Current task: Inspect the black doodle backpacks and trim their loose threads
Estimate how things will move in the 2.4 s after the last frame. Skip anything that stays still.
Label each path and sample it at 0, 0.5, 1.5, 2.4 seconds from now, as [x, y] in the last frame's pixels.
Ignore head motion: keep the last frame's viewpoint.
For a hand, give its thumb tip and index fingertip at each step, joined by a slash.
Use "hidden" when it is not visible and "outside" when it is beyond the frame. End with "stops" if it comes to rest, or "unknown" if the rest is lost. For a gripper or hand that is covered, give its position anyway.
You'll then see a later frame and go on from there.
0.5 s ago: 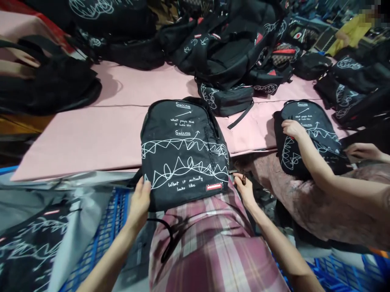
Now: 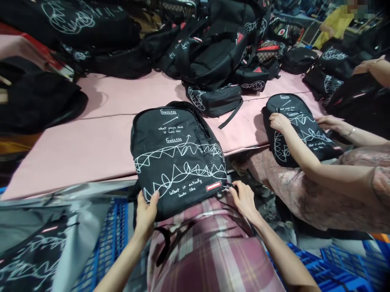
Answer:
black doodle backpack: [179, 161] [180, 161] [185, 159] [189, 158]
small black thread snips: [230, 186] [232, 187] [237, 174] [240, 186]
left hand: [157, 193]/[148, 187] [159, 192]/[151, 187] [162, 188]/[152, 183] [219, 187]/[219, 189]
right hand: [232, 187]/[232, 187] [227, 190]/[227, 190] [237, 176]/[235, 182] [231, 190]/[231, 181]

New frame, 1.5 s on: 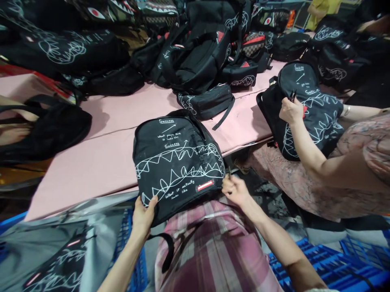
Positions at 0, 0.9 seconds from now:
small black thread snips: [229, 174] [237, 186]
left hand: [158, 196]/[150, 192] [214, 189]/[214, 191]
right hand: [228, 176]/[228, 182] [228, 190]/[228, 182]

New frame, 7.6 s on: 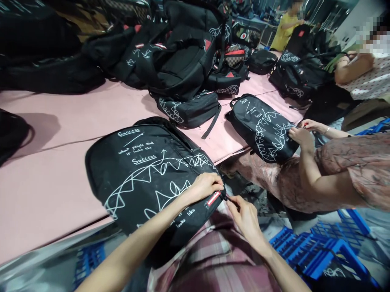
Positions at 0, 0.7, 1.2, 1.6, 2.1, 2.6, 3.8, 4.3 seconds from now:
black doodle backpack: [155, 180] [158, 182] [164, 184] [165, 184] [165, 183] [163, 184] [160, 188] [159, 187]
small black thread snips: [226, 197] [228, 190] [230, 187] [225, 187] [224, 188] stops
left hand: [222, 186]/[221, 190] [222, 196]/[219, 206] [210, 206]/[211, 205] [208, 207]/[207, 212] [207, 206]/[206, 211] [206, 206]/[206, 210] [203, 212]/[205, 213] [203, 213]/[205, 214]
right hand: [229, 202]/[227, 197] [231, 194]/[227, 192] [231, 189]/[228, 186] [227, 189]/[223, 186] [227, 189]/[223, 187] [224, 193]/[220, 191] [227, 189]/[225, 190] [227, 188]/[225, 190]

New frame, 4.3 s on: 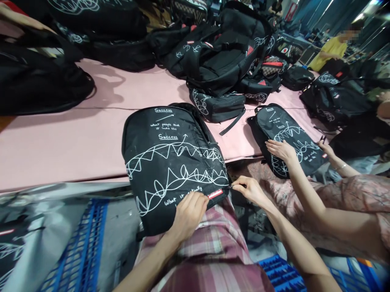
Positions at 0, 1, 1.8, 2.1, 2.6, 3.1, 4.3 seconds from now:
small black thread snips: [229, 187] [231, 187] [225, 192] [225, 192] [220, 194] [218, 197] [216, 205]
left hand: [206, 202]/[207, 203] [206, 205]/[207, 206] [206, 205]/[207, 205] [205, 205]/[207, 206] [204, 207]/[206, 207] [203, 209]/[205, 209] [195, 214]/[198, 208]
right hand: [233, 186]/[231, 188] [230, 190]/[228, 190] [223, 191]/[222, 192] [223, 191]/[222, 193] [219, 193]/[217, 195] [217, 196]/[216, 198] [215, 201]/[214, 205]

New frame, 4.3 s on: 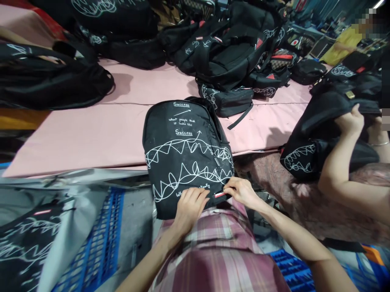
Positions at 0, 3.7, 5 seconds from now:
black doodle backpack: [188, 156] [183, 149] [184, 173]
small black thread snips: [226, 191] [239, 126] [229, 149]
left hand: [207, 198]/[209, 193] [201, 162]/[206, 161] [132, 109]/[135, 112]
right hand: [226, 188]/[225, 191] [224, 142]/[219, 145] [222, 150]/[218, 150]

